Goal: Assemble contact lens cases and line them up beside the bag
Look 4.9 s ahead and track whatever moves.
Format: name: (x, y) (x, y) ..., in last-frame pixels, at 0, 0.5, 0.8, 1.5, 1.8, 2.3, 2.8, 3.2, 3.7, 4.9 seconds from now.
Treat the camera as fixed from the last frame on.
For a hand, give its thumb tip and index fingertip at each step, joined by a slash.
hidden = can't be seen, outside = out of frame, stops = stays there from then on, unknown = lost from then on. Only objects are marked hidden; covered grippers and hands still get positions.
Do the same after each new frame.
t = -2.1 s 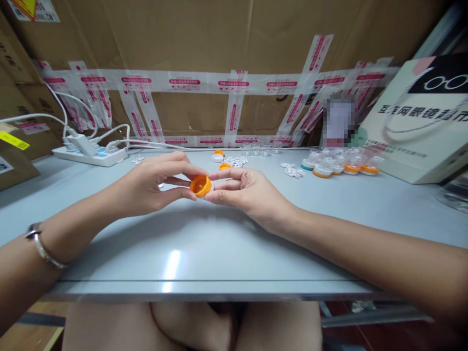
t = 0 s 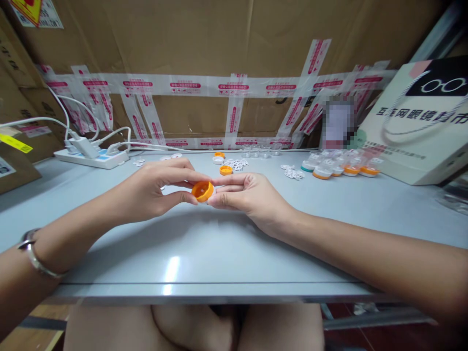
orange lens case cap ring: (203, 191) (201, 184) (197, 180) (180, 204) (187, 192) (198, 185) (200, 188) (202, 188) (202, 189) (204, 198)
white round cap base: (213, 194) (204, 193) (204, 191) (208, 194) (209, 194) (210, 187) (210, 187) (211, 188) (210, 190) (206, 207)
left hand: (197, 193)/(213, 191) (196, 190)/(203, 182) (196, 188)/(198, 181) (184, 213)/(186, 204) (187, 201)/(191, 191) (193, 196)/(199, 181) (197, 198)/(201, 184) (199, 197)/(201, 187) (202, 198)/(205, 191) (202, 209)/(210, 203)

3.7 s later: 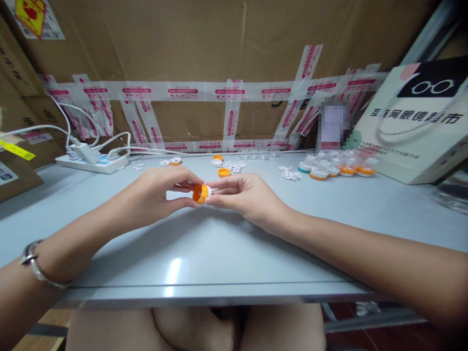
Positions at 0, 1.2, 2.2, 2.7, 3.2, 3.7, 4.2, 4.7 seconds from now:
orange lens case cap ring: (200, 193) (203, 201) (204, 202) (202, 206) stops
white round cap base: (208, 193) (204, 210) (203, 212) stops
white lens holder stem: hidden hidden (256, 154) (215, 173) (201, 183) stops
white perforated lens basket: hidden hidden hidden hidden hidden (238, 170) (218, 172) (214, 180)
left hand: (200, 202)/(203, 195) (201, 212)/(209, 206) (208, 205)/(212, 185) (207, 191)/(202, 184) (198, 184)/(198, 188) stops
right hand: (202, 205)/(200, 187) (209, 205)/(213, 192) (257, 162)/(253, 158) (202, 177)/(218, 177) (236, 158)/(239, 160) (237, 171)/(237, 172) (218, 169)/(220, 169) (211, 177)/(219, 173)

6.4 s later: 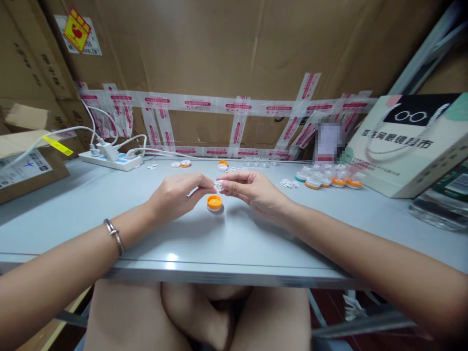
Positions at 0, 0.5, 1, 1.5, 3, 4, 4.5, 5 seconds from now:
white perforated lens basket: (219, 185) (224, 191) (223, 194) (223, 191) (220, 189) stops
white perforated lens basket: hidden hidden hidden hidden (242, 177) (230, 171) (223, 182) (223, 182)
left hand: (210, 187)/(212, 193) (216, 195)/(216, 195) (216, 195)/(215, 196) (215, 192)/(213, 194) (214, 190)/(212, 192) stops
right hand: (220, 185)/(219, 180) (218, 186)/(222, 182) (218, 181)/(223, 195) (246, 175)/(242, 174) (241, 175)/(244, 174) (231, 174)/(227, 168) (222, 188)/(216, 178) (221, 189)/(217, 178)

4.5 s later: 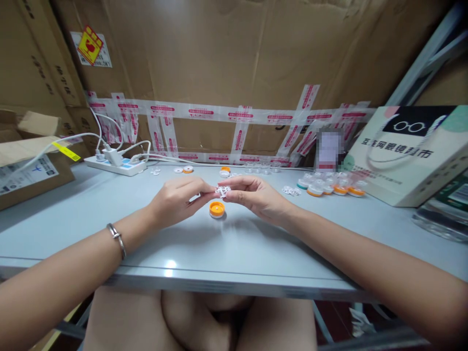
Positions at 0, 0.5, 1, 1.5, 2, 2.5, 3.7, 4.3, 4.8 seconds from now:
left hand: (216, 195)/(211, 197) (216, 194)/(213, 198) (216, 199)/(213, 202) (216, 198)/(212, 201) (216, 194)/(212, 199) (216, 195)/(211, 199) (220, 193)/(219, 192) (219, 191)/(217, 189) (220, 191)/(217, 188)

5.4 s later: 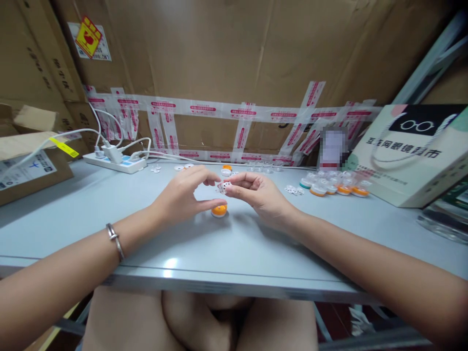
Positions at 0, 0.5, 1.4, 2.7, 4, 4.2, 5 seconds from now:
orange lens case cap ring: (219, 210) (219, 208) (218, 208) (197, 206) (203, 212) stops
white round cap base: (219, 215) (220, 215) (219, 215) (203, 217) stops
white lens holder stem: (222, 188) (220, 203) (219, 203) (202, 197) (207, 200) stops
white perforated lens basket: (222, 188) (220, 200) hidden (202, 188) (207, 192) stops
white perforated lens basket: (225, 185) (221, 200) hidden (203, 191) (208, 194) stops
clear plastic lens case cup: hidden hidden hidden (277, 163) (207, 192) stops
left hand: (224, 200)/(218, 188) (221, 215)/(214, 208) (223, 218)/(215, 211) (200, 209)/(197, 198) (210, 215)/(205, 204) stops
right hand: (225, 189)/(226, 183) (218, 204)/(214, 198) (219, 205)/(215, 206) (272, 163)/(275, 159) (210, 194)/(203, 184) (210, 196)/(202, 185) (209, 200)/(206, 190)

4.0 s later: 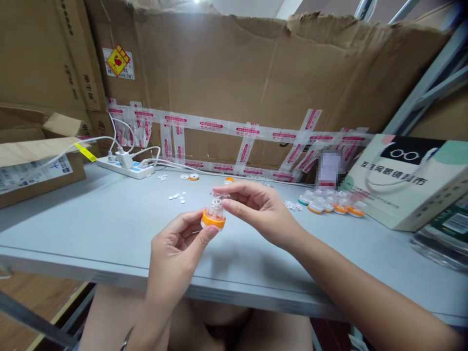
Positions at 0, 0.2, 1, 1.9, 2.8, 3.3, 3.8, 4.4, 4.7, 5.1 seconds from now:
right hand: (221, 205)/(215, 195) (220, 206)/(214, 197) (220, 210)/(216, 201) (219, 204)/(227, 203) (222, 205)/(224, 202) (220, 206)/(225, 203) (221, 206)/(225, 203) (214, 213)/(226, 204) (214, 213)/(225, 196) (241, 178)/(235, 182)

